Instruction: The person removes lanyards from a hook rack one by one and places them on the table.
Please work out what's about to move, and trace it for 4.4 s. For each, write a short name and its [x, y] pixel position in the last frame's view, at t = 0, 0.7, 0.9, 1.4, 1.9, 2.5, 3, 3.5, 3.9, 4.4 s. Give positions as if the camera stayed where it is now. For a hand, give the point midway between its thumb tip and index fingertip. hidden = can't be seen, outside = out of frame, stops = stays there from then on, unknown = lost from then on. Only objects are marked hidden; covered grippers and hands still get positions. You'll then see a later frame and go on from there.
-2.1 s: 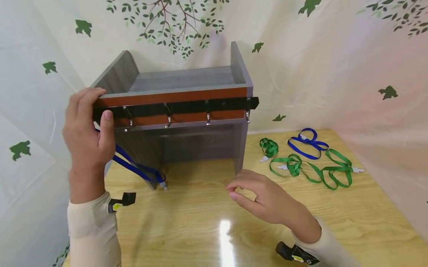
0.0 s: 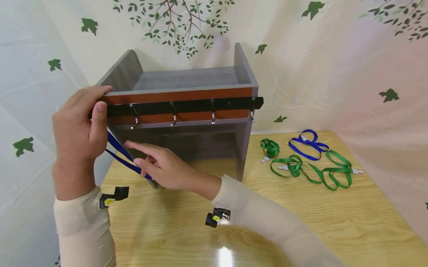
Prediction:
blue lanyard: [126, 156] [121, 161] [120, 152] [112, 149] [117, 144] [143, 158] [160, 153] [196, 151] [235, 146] [275, 139]
right hand: [131, 153] [113, 157] [117, 160] [115, 150] [126, 152] [146, 158] [168, 157] [200, 153] [233, 151] [277, 137]

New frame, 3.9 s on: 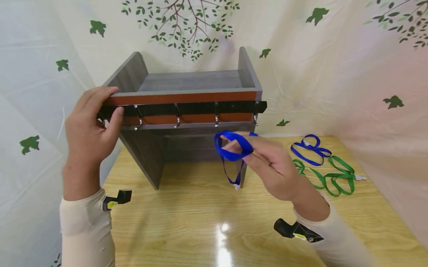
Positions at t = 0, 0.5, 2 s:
blue lanyard: [241, 148] [279, 143] [315, 206]
right hand: [237, 153] [281, 140] [307, 193]

